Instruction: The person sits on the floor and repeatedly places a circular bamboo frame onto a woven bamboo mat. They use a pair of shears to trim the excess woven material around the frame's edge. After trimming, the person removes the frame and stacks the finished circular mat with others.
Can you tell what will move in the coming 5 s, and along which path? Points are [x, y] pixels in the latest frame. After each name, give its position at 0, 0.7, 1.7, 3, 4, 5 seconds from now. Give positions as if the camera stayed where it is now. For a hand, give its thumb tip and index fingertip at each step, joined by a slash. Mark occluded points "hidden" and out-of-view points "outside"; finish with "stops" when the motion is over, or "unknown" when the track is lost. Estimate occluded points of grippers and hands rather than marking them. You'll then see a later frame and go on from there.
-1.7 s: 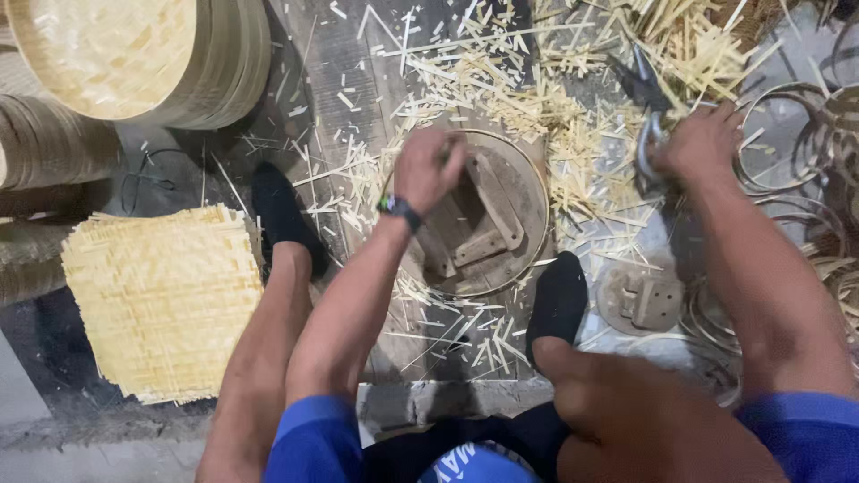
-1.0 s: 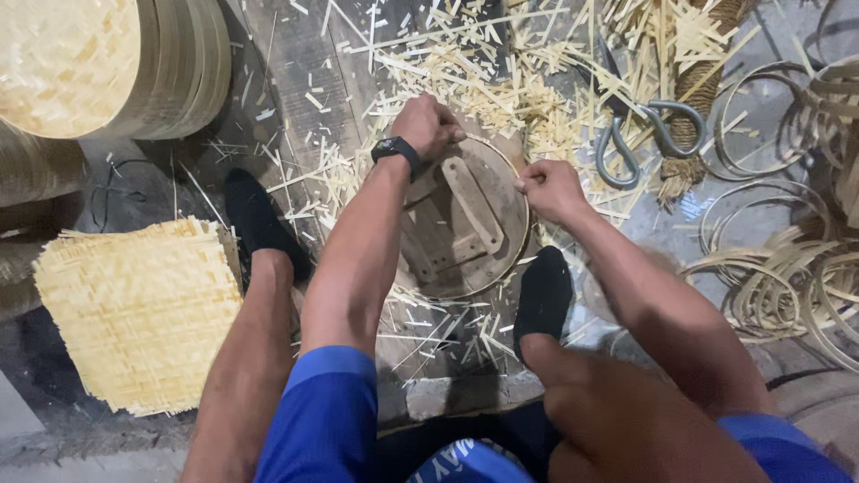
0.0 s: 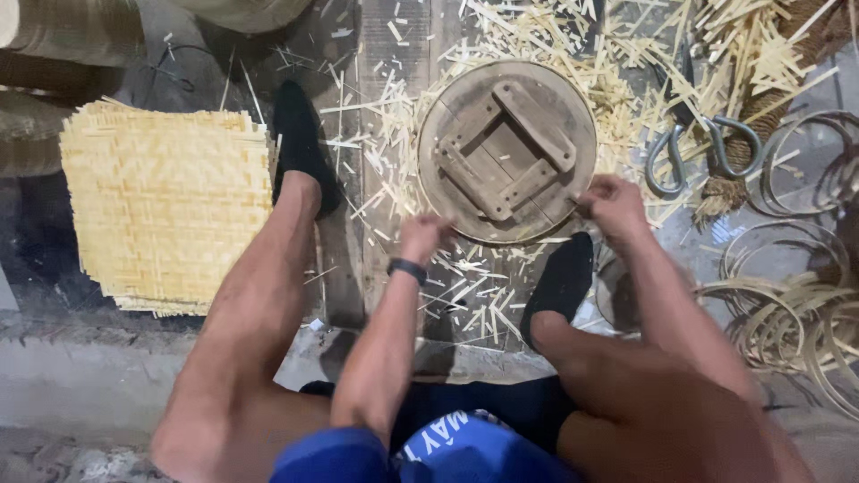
round wooden mold: [506, 152] [509, 145] [572, 161] [419, 144] stops
round woven bamboo tray: [506, 152] [507, 150] [463, 118] outside outside outside
woven bamboo mat: hidden hidden hidden hidden [167, 207] [484, 143]
left hand: [451, 218]/[436, 216] [458, 214]/[432, 202] [354, 57]/[363, 76] outside [284, 204]/[216, 167] [473, 265]/[480, 246]
right hand: [579, 193]/[587, 177] [514, 188]/[544, 144] [589, 196]/[534, 194] [546, 239]/[545, 241] [543, 238]/[543, 241] [595, 167]/[589, 168]

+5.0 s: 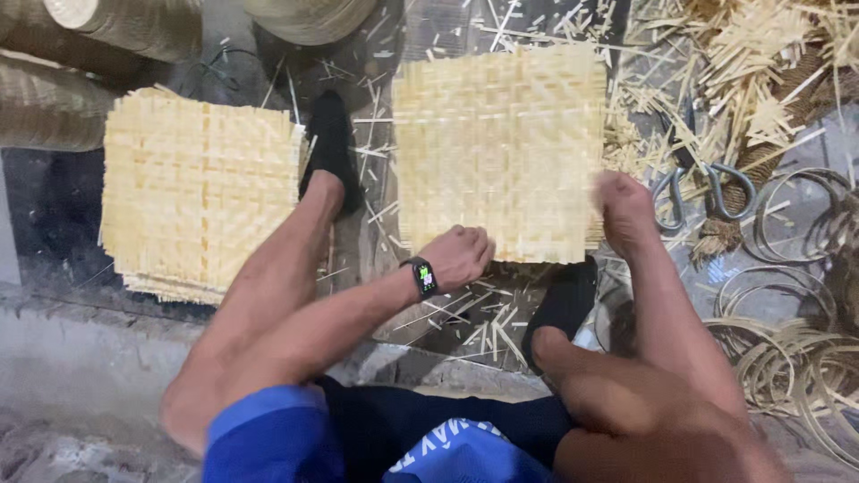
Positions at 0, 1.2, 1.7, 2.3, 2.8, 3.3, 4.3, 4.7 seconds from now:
woven bamboo mat: [499, 154] [555, 131] [497, 135] [482, 137] [508, 152] stops
thin bamboo hoop: hidden hidden hidden hidden hidden [667, 142] [523, 184] [538, 193]
left hand: [484, 256]/[492, 239] [488, 201]/[484, 193] [420, 157]/[410, 150] [412, 157]/[395, 144] [436, 115]/[388, 74] [553, 287]/[545, 287] [374, 100]/[386, 131] [401, 97]/[396, 145]
right hand: [602, 180]/[596, 182] [499, 189]/[506, 147] [508, 190]/[515, 147] outside outside outside [694, 152]/[678, 111] [724, 133]/[684, 174]

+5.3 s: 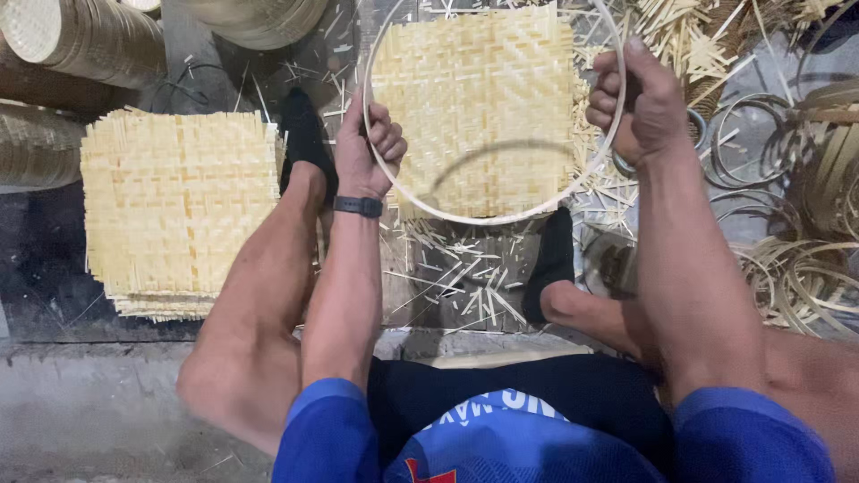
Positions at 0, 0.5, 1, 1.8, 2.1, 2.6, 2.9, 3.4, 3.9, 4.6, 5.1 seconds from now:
woven bamboo mat: [472, 114] [472, 114] [472, 114] [472, 114] [472, 114] [472, 114] [489, 99] [477, 108] [476, 123] [466, 113] [472, 106]
thin bamboo hoop: [494, 94] [498, 106] [473, 117] [477, 116] [479, 117] [474, 107] [488, 97] [476, 104] [476, 120] [467, 109] [474, 113]
left hand: [348, 88]/[376, 111] [360, 98]/[380, 106] [391, 133]/[383, 110] [398, 132]/[391, 126] [402, 135]/[394, 132] [403, 94]/[390, 76] [466, 28]/[463, 25] [459, 34]/[455, 40] [456, 50]/[447, 67] [389, 104]/[387, 115] [393, 97]/[397, 119]
right hand: [638, 34]/[601, 67] [626, 48]/[607, 81] [554, 111]/[557, 99] [559, 111]/[561, 101] [558, 114]/[561, 109] [501, 134]/[532, 88] [445, 202]/[441, 158] [478, 38]/[481, 31] [529, 59]/[531, 76] [400, 61]/[427, 67] [422, 143]/[423, 93]

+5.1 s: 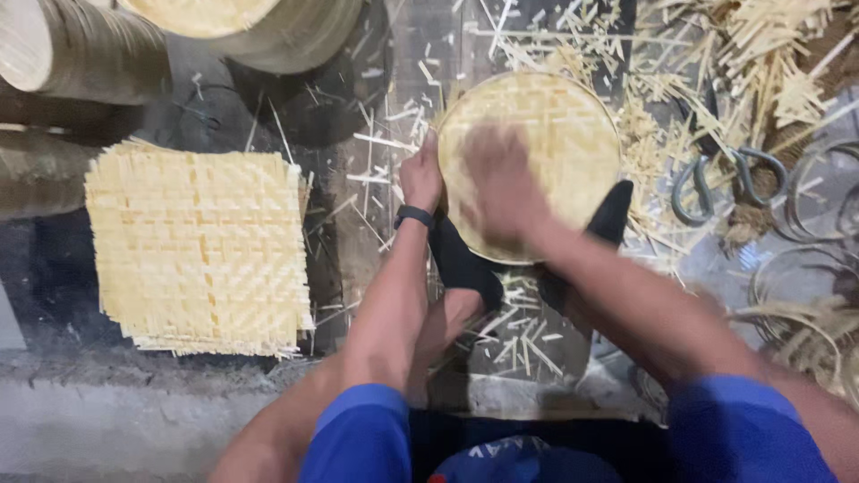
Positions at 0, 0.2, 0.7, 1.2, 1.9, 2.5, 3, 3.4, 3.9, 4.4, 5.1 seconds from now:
large metal shears: [717, 150] [717, 150] [717, 150] [717, 150] [717, 150] [717, 150] [734, 155] [712, 207] [654, 180] [654, 164] [635, 137]
round wooden mold: hidden hidden hidden hidden [537, 176] [552, 188] [548, 199] [551, 174] stops
woven bamboo mat: [529, 166] [521, 170] [537, 235] [519, 186] [540, 181] [557, 192] [555, 201] [558, 175] stops
thin bamboo hoop: [529, 166] [521, 172] [537, 235] [519, 186] [540, 178] [557, 190] [555, 201] [558, 175] stops
left hand: [430, 134]/[433, 150] [446, 141]/[429, 143] [426, 219]/[393, 204] [405, 162]/[423, 165] [428, 160]/[436, 155] [509, 218]/[491, 168] [587, 193]/[526, 156] [588, 210]/[581, 153] [587, 213]/[585, 152] [579, 228]/[591, 163] [576, 229]/[591, 163]
right hand: [464, 204]/[468, 143] [466, 265]/[456, 231] [531, 295]/[518, 262] [614, 174]/[625, 168] [657, 154]/[640, 148] [559, 187]/[555, 151] [718, 190]/[764, 165] [690, 223]/[708, 189] [668, 205]/[680, 208] [669, 181]/[689, 175] [659, 163]/[689, 137]

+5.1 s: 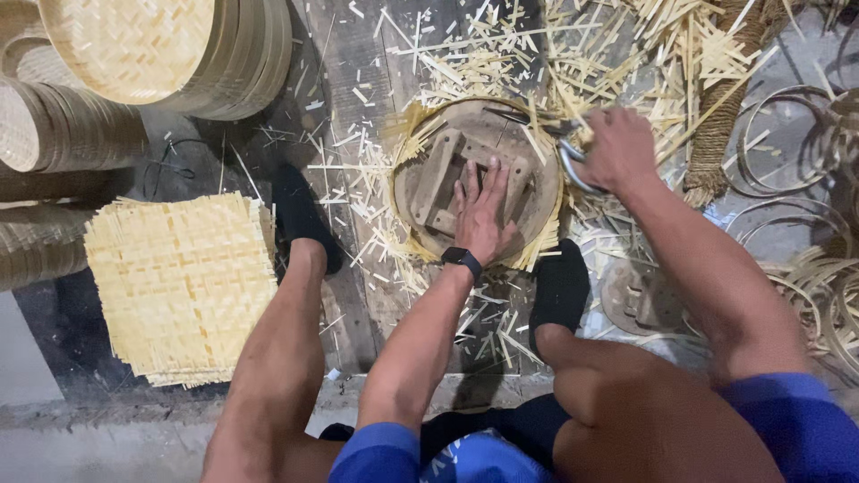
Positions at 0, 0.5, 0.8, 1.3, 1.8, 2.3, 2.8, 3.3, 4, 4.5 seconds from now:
large metal shears: [557, 131] [554, 130] [594, 141] [571, 156] [549, 146] [538, 151] [534, 141] [540, 139] [579, 152] [576, 145]
round wooden mold: [476, 180] [480, 184] [471, 193] [469, 200] [472, 203] [461, 202] [465, 197] [468, 195] stops
woven bamboo mat: [476, 180] [480, 184] [470, 193] [468, 199] [472, 203] [457, 199] [462, 194] [467, 192] stops
thin bamboo hoop: [476, 180] [480, 184] [470, 193] [468, 199] [472, 203] [460, 201] [465, 196] [468, 195] stops
left hand: [512, 227]/[506, 164] [493, 243]/[510, 188] [514, 201]/[460, 176] [511, 244]/[482, 189] [494, 260]/[490, 201] [517, 197]/[452, 163] [513, 227]/[478, 165] [499, 252]/[499, 183] [527, 222]/[481, 179] [520, 249]/[496, 188]
right hand: [578, 152]/[601, 124] [580, 150]/[603, 131] [591, 161]/[617, 146] [559, 173]/[590, 153] [563, 161]/[586, 139] [561, 167]/[595, 175] [556, 157]/[583, 143] [570, 164]/[592, 155] [581, 169]/[600, 148] [575, 151]/[599, 154]

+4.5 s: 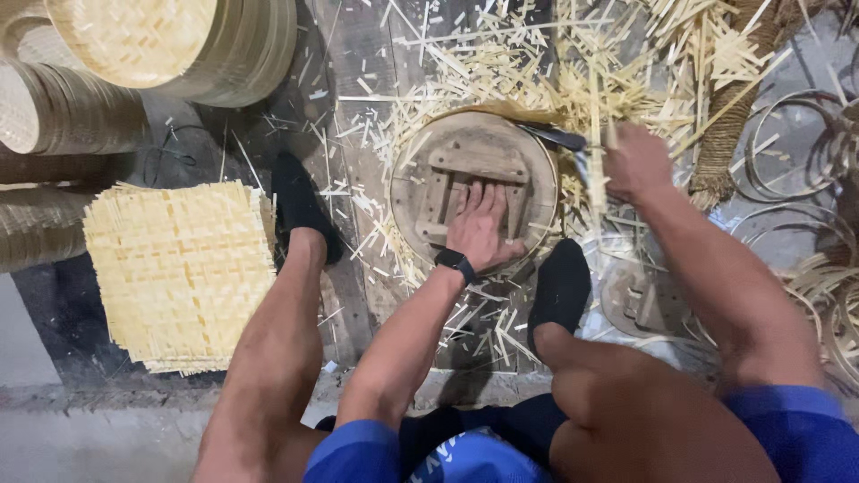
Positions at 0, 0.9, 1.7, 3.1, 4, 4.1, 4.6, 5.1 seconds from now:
large metal shears: [580, 144] [566, 141] [672, 247] [623, 123] stops
round wooden mold: [474, 190] [471, 197] [476, 192] [475, 187] [475, 187] [475, 187] [475, 172] [583, 232]
woven bamboo mat: [474, 188] [471, 197] [476, 192] [474, 193] [483, 171] [480, 174] [449, 174] [433, 142]
thin bamboo hoop: [474, 190] [471, 197] [476, 192] [474, 193] [483, 171] [480, 174] [449, 174] [433, 142]
left hand: [520, 247]/[498, 184] [479, 260]/[496, 213] [479, 258]/[499, 217] [462, 119]/[448, 124] [451, 237]/[446, 251] [449, 240]/[448, 253] [448, 226]/[426, 223] [357, 162]/[352, 145]
right hand: [579, 149]/[602, 153] [592, 145]/[602, 137] [680, 242]/[698, 236] [550, 196]/[559, 193] [557, 193]/[558, 201] [558, 193]/[559, 202] [472, 207]/[486, 171] [640, 201]/[581, 177]

